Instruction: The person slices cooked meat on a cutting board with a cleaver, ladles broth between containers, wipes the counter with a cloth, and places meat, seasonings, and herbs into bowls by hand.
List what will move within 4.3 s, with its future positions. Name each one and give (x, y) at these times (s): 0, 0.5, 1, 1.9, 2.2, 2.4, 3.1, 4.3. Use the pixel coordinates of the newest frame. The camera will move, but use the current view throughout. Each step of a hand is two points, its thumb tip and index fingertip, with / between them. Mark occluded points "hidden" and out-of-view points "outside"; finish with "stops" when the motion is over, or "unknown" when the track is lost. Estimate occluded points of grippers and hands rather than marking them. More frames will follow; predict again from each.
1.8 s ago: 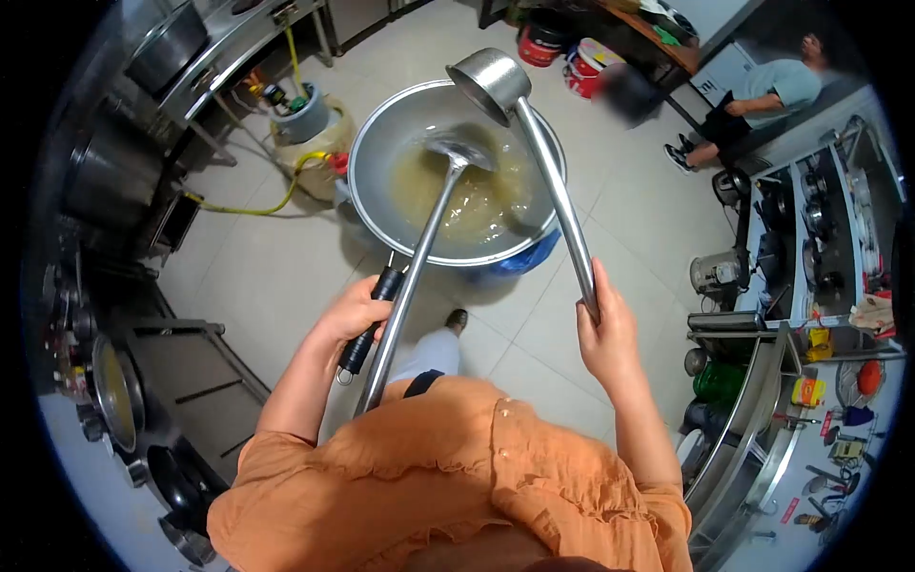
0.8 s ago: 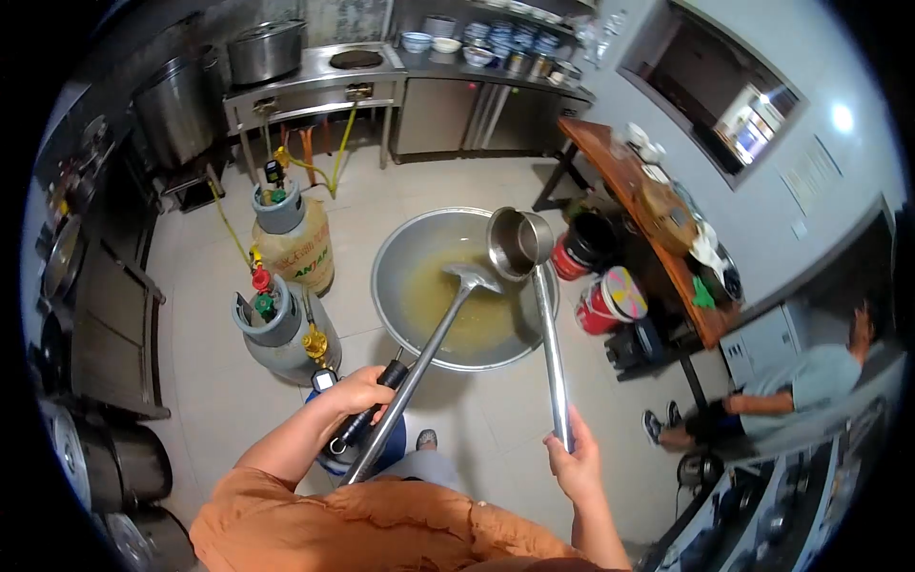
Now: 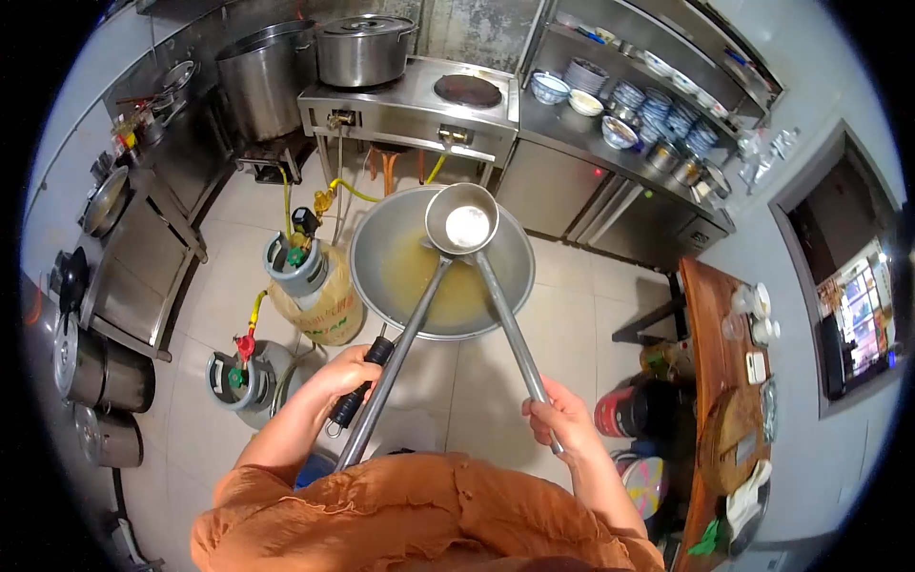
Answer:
steel wok with black handle: (440, 266) (461, 133) (466, 85) stops
long steel spatula: (407, 336) (450, 156) (464, 99) (469, 87) stops
long-handled steel ladle: (497, 292) (505, 133) (502, 77) (527, 61) (575, 66) (583, 73) (557, 81) hidden
blue gas lighter: (603, 34) (603, 34) (603, 34) (603, 34) (603, 34) (603, 34) (603, 34) (549, 86)
left hand: (382, 377)/(384, 376) (442, 167)/(441, 168) (463, 100)/(462, 105) (459, 89)/(458, 89) (464, 89)/(462, 90) (464, 88)/(461, 92) (443, 101)/(439, 109) (434, 126)/(432, 132)
right hand: (534, 406)/(530, 373) (542, 169)/(535, 166) (530, 87)/(524, 89) (547, 65)/(542, 68) (588, 74)/(588, 77) (587, 86)/(589, 85) (575, 101)/(575, 96) (554, 90)/(550, 83)

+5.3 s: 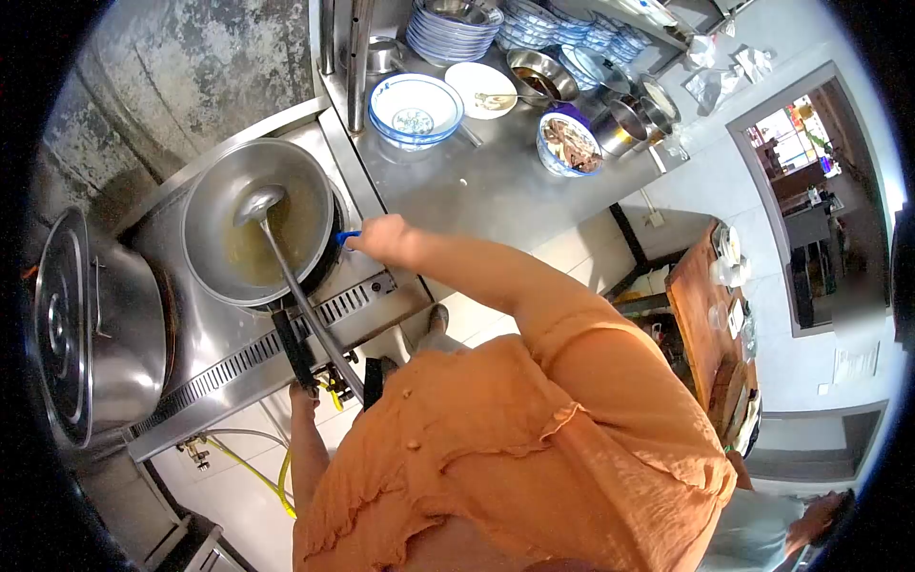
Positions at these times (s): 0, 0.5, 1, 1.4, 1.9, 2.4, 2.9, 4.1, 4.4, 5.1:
blue gas lighter: (347, 237) (346, 237) (343, 236) (468, 182) outside outside outside hidden hidden hidden
blue-rimmed bowl of sliced meat: (569, 144) (569, 144) (569, 144) (569, 144) (569, 144) (569, 144) (571, 145) (540, 161) stops
purple cloth: (568, 112) (568, 112) (568, 112) (568, 112) (568, 112) (568, 112) (568, 112) (585, 154) (614, 166) (634, 227)
left hand: (303, 375)/(313, 379) (303, 377)/(306, 378) (298, 390)/(309, 395) (305, 426)/(324, 430) (323, 436)/(341, 436) (338, 411)/(352, 416) (352, 361)/(360, 368) (563, 195)/(554, 200) (608, 154)/(612, 159) (648, 238)/(649, 234)
right hand: (367, 247)/(356, 246) (366, 246)/(362, 245) (363, 241)/(364, 240) (496, 186)/(485, 171) outside (529, 137)/(526, 119) (612, 138)/(613, 138) (592, 151)/(592, 149) (638, 174)/(636, 160) (639, 224)/(635, 219)

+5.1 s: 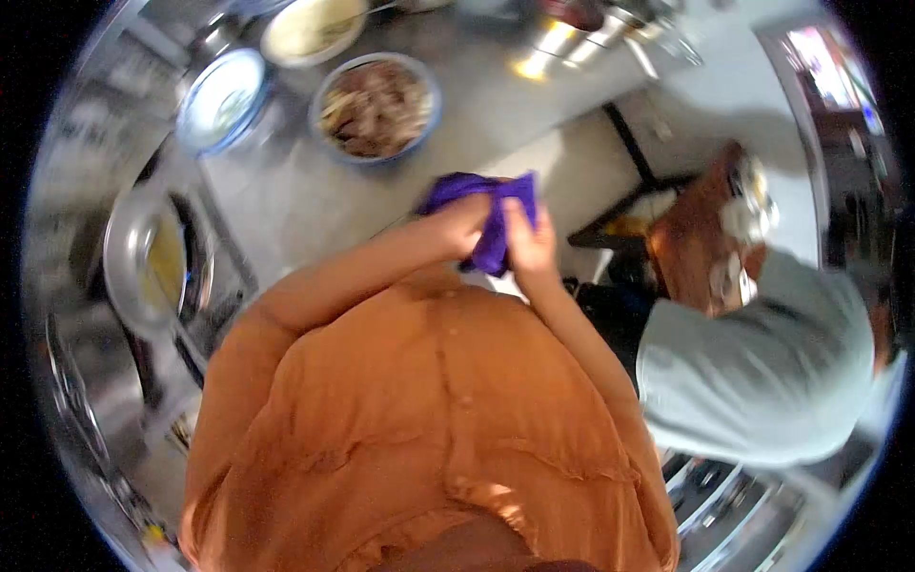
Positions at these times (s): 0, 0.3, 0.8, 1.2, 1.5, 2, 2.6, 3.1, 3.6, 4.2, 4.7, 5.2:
blue-rimmed bowl of sliced meat: (376, 107) (376, 107) (376, 107) (376, 107) (376, 107) (376, 107) (376, 107) (376, 107) (365, 116) (280, 200) stops
purple cloth: (486, 214) (496, 173) (485, 95) (469, 94) (469, 94) (469, 94) (469, 94) (469, 94) (471, 84) (410, 142) (539, 73) (366, 123)
left hand: (512, 237)/(521, 225) (526, 157)/(535, 160) (436, 193)/(436, 180) (367, 241)/(366, 235) (368, 235)/(366, 227) (353, 227)/(348, 220) (364, 124)/(344, 116) (345, 163)/(313, 169) (354, 160)/(349, 147) (271, 253)/(287, 244) (288, 296)/(300, 284) (325, 309)/(325, 296)
right hand: (502, 204)/(500, 193) (539, 160)/(494, 154) (489, 122)/(492, 86) (437, 62)/(416, 53) (388, 74)/(382, 73) (396, 101)/(386, 109) (358, 57)/(338, 56) (391, 66)/(363, 71) (480, 93)/(470, 62) (429, 160)/(416, 136) (529, 96)/(539, 69) (397, 136)/(371, 123)

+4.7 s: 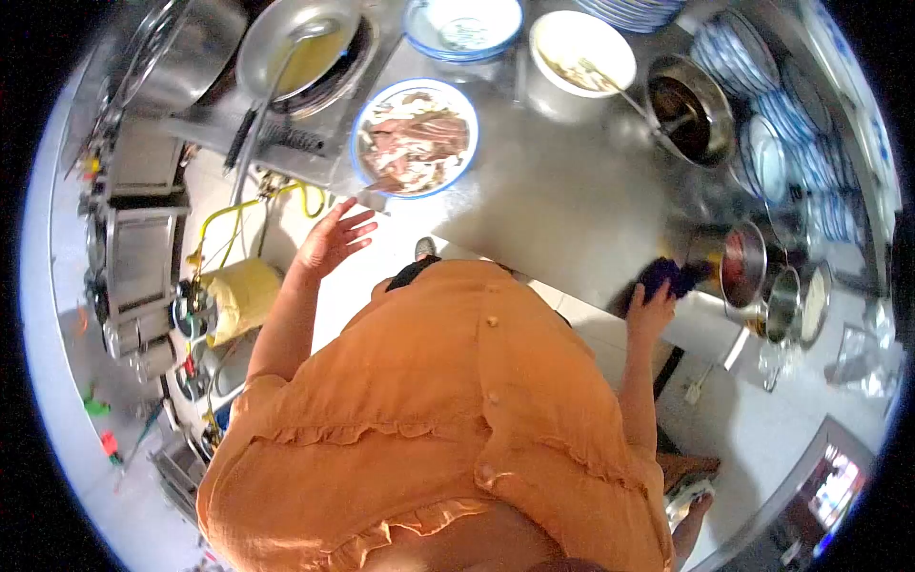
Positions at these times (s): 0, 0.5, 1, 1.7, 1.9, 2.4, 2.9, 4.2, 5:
purple cloth: (665, 280) (527, 166) (531, 196) (629, 191) stops
left hand: (337, 206)/(357, 202) (347, 243)/(360, 230) (521, 188)/(560, 224) (565, 270)/(578, 247) (558, 280)/(580, 259) (591, 304)/(597, 287) (666, 303)/(675, 287) (779, 324)/(771, 312) (780, 303)/(776, 299)
right hand: (639, 287)/(668, 279) (528, 206)/(525, 178) (523, 224)/(546, 197) (637, 329)/(659, 316) (602, 388)/(622, 388) (598, 429)/(616, 437) (724, 397)/(733, 392) (785, 323)/(785, 319) (802, 328)/(801, 321)

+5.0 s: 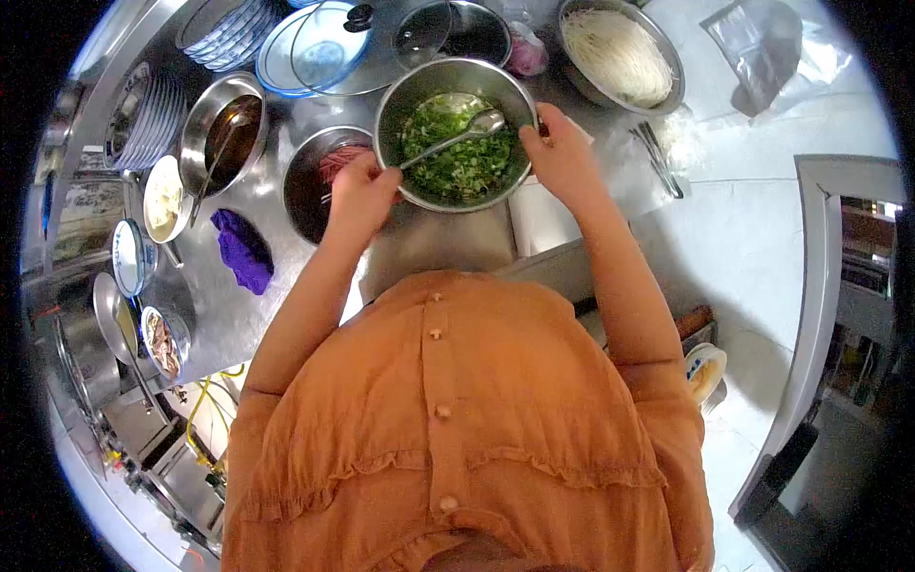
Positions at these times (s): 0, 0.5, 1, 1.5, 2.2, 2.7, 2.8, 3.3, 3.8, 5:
steel pot of chopped scallions with spoon: (456, 136) (426, 101) (226, 262) (266, 262) hidden hidden hidden hidden hidden hidden
steel pot of chopped green herbs: (459, 175) (459, 175) (459, 150) (483, 190) (552, 317) (584, 410) (571, 422) (578, 435) (593, 433) (620, 463)
small white bowl of pale yellow pieces: hidden hidden hidden hidden (571, 570) (571, 570) (571, 570) (571, 570) (569, 515) (663, 514)
left hand: (395, 170)/(398, 167) (338, 140)/(346, 140) (191, 317)/(196, 308) (232, 294)/(239, 292) (491, 274)/(523, 229) (622, 399)/(620, 379) (607, 413)/(604, 395) (593, 433)/(594, 414) (601, 426)/(590, 412) (647, 454)/(625, 467)
right hand: (526, 126)/(530, 115) (540, 144)/(536, 140) (504, 172)/(507, 158) (529, 231)/(537, 205) (542, 394)/(577, 372) (562, 452)/(583, 452) (552, 456)/(567, 458) (513, 455)/(514, 447) (512, 460)/(506, 460) (601, 482)/(613, 485)

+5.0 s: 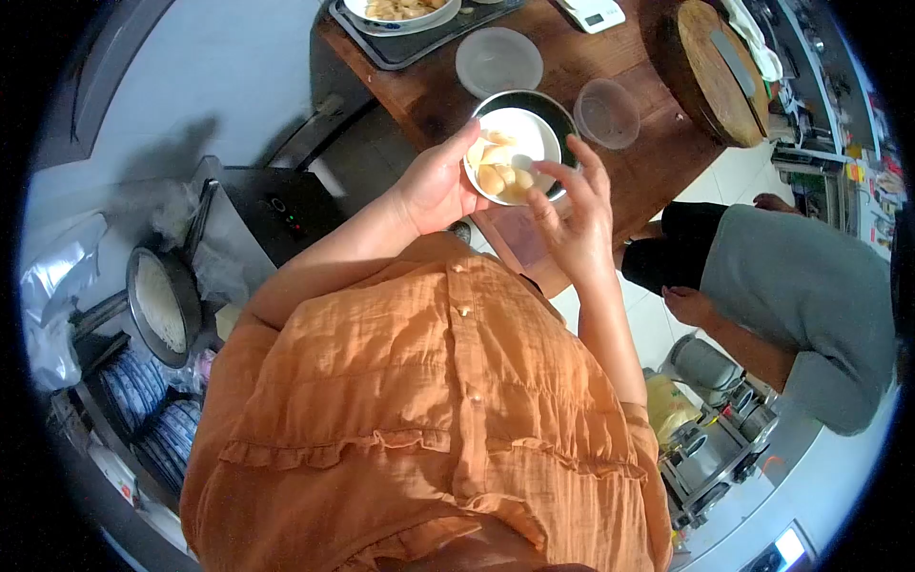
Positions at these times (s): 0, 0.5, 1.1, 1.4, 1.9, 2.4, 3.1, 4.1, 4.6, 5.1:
small white bowl of pale yellow pieces: (512, 156) (327, 40) (385, 41) (429, 52) (445, 76) (433, 72) (447, 83) (496, 90) (534, 91) (560, 79)
left hand: (468, 117)/(517, 135) (383, 77)/(434, 82) (380, 64)/(422, 66) (407, 89)/(441, 87) (401, 101)/(439, 101) (421, 127)/(456, 128) (427, 120)/(461, 122) (449, 112)/(481, 114) stops
right hand: (537, 193)/(545, 167) (433, 13)/(442, 5) (552, 149)/(548, 139) (541, 172)/(540, 171) (538, 156)/(535, 137) (531, 176)/(527, 147) (500, 165)/(496, 149) (559, 143)/(551, 133) (518, 163)/(513, 156) (484, 161)/(484, 160)

